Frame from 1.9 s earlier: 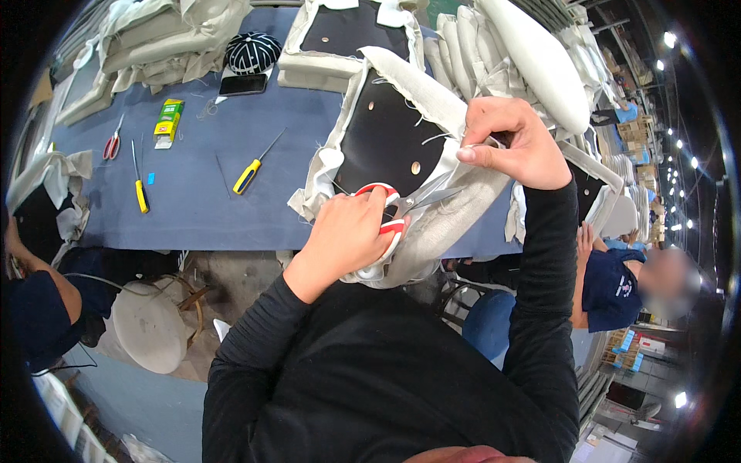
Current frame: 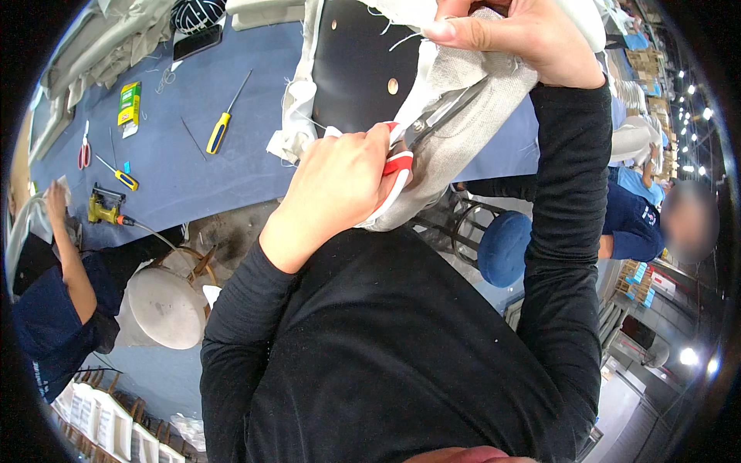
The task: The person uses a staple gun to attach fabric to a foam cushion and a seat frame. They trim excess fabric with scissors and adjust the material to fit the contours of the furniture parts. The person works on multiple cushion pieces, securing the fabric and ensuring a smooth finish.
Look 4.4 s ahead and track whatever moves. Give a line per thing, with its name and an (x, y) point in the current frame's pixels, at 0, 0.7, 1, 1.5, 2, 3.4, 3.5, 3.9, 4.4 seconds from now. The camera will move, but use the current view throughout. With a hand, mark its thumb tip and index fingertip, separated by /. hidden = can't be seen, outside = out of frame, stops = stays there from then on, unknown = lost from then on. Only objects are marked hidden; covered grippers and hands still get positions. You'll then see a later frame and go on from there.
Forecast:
red and white handled scissors: (408, 139) (422, 116) (428, 117) (427, 141) (430, 137) outside outside outside outside
beige fabric seat cushion with black backing: (394, 93) (390, 84) (396, 84) (395, 88) (390, 90) (349, 127) (351, 129) (369, 111) (431, 97)
small beige fabric scrap: hidden hidden hidden hidden hidden (409, 126) (412, 166) hidden hidden
left hand: (404, 165)/(384, 135) (402, 140)/(381, 127) (406, 147)/(388, 129) (417, 171)/(389, 158) (418, 164)/(394, 156) outside outside outside outside
right hand: (433, 39)/(450, 37) (430, 35)/(442, 33) (440, 36)/(447, 33) (443, 43)/(451, 40) (429, 38)/(435, 33) (438, 116)/(414, 120) (426, 158)/(415, 163) (493, 192)/(477, 172) (653, 260)/(680, 333)

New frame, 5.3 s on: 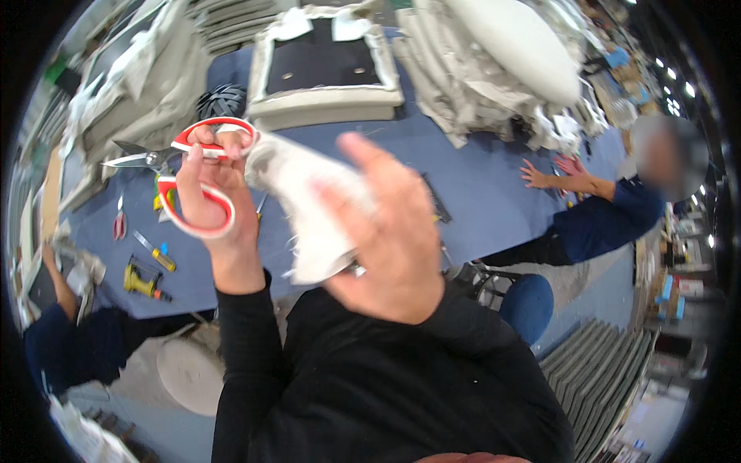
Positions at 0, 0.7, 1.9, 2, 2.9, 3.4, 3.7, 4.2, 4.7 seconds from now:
red and white handled scissors: (174, 162) (234, 248) (234, 248) (234, 248) (234, 248) (234, 248) (234, 248) hidden hidden
beige fabric seat cushion with black backing: (307, 203) (332, 197) (362, 201) (365, 211) (395, 169) (397, 167) (408, 167) (398, 169) (399, 165)
left hand: (198, 147)/(223, 138) (261, 182)/(254, 172) (375, 190)/(391, 144) (402, 179)/(423, 132) (441, 121)/(450, 96) (444, 120)/(450, 106) (458, 119)/(458, 112) (459, 122)/(456, 111) (452, 120)/(450, 112)
right hand: (326, 275)/(338, 198) (408, 172)/(399, 117) (402, 170)/(439, 75) (405, 175)/(465, 74) (451, 135)/(453, 146) (450, 134)/(445, 138) (457, 139)/(467, 131) (448, 139)/(458, 143) (446, 146)/(454, 149)

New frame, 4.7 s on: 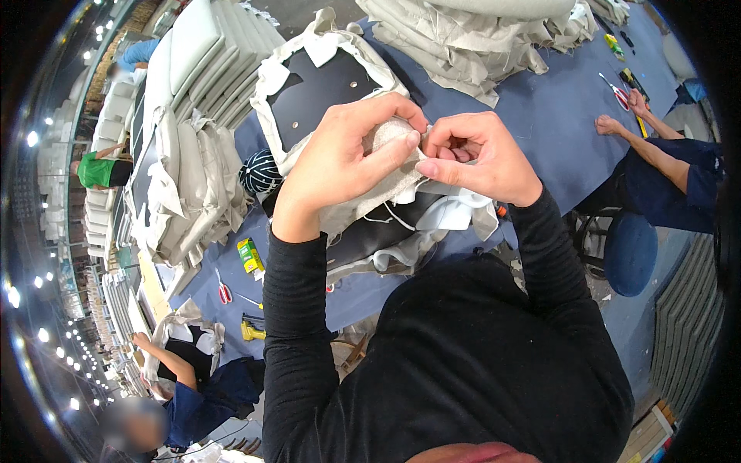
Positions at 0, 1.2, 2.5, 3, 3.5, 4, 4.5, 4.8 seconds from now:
beige fabric seat cushion with black backing: (376, 220) (373, 219) (399, 211) (411, 231) (412, 237) (416, 234) (400, 242) (406, 240)
yellow pneumatic staple gun: hidden hidden hidden (513, 195) (524, 169) (536, 187) (554, 217) (554, 217)
left hand: (410, 143)/(412, 127) (415, 148)/(419, 126) (456, 134)/(446, 99) (475, 175)/(464, 134) (489, 151)/(477, 108) (489, 159)/(478, 114) (458, 151)/(462, 116) (466, 151)/(461, 127)
right hand: (420, 172)/(435, 167) (427, 171)/(437, 163) (473, 133)/(471, 140) (477, 199)/(480, 186) (517, 177)/(527, 156) (510, 143)/(501, 136) (469, 166)/(475, 154) (471, 156)/(470, 149)

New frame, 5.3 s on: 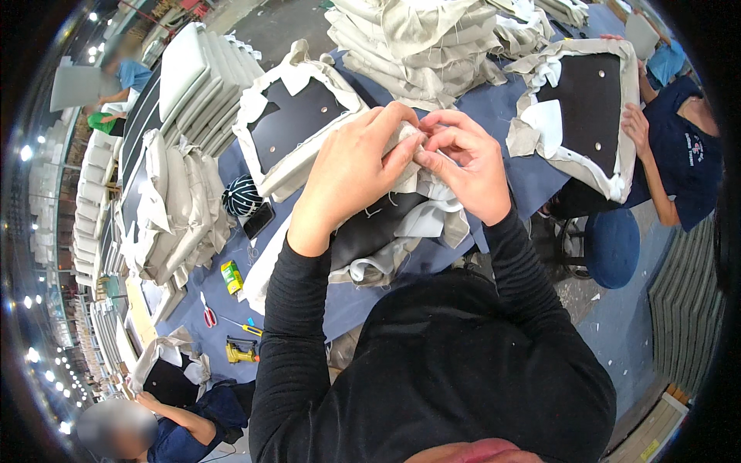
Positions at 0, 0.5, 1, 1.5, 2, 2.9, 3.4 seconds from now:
beige fabric seat cushion with black backing: (365, 220) (368, 225) (370, 235) (365, 213) (392, 199) (406, 198) (406, 197)
yellow pneumatic staple gun: hidden hidden hidden (492, 178) (524, 162) (520, 173) (510, 167)
left hand: (415, 140)/(409, 125) (419, 153)/(416, 126) (432, 155)/(421, 130) (472, 140)/(455, 98) (482, 124)/(468, 81) (474, 133)/(476, 87) (461, 134)/(461, 76)
right hand: (420, 156)/(425, 151) (434, 148)/(430, 151) (446, 151)/(441, 151) (480, 201)/(481, 177) (517, 157)/(506, 156) (510, 184)/(508, 170) (501, 178)/(498, 165)

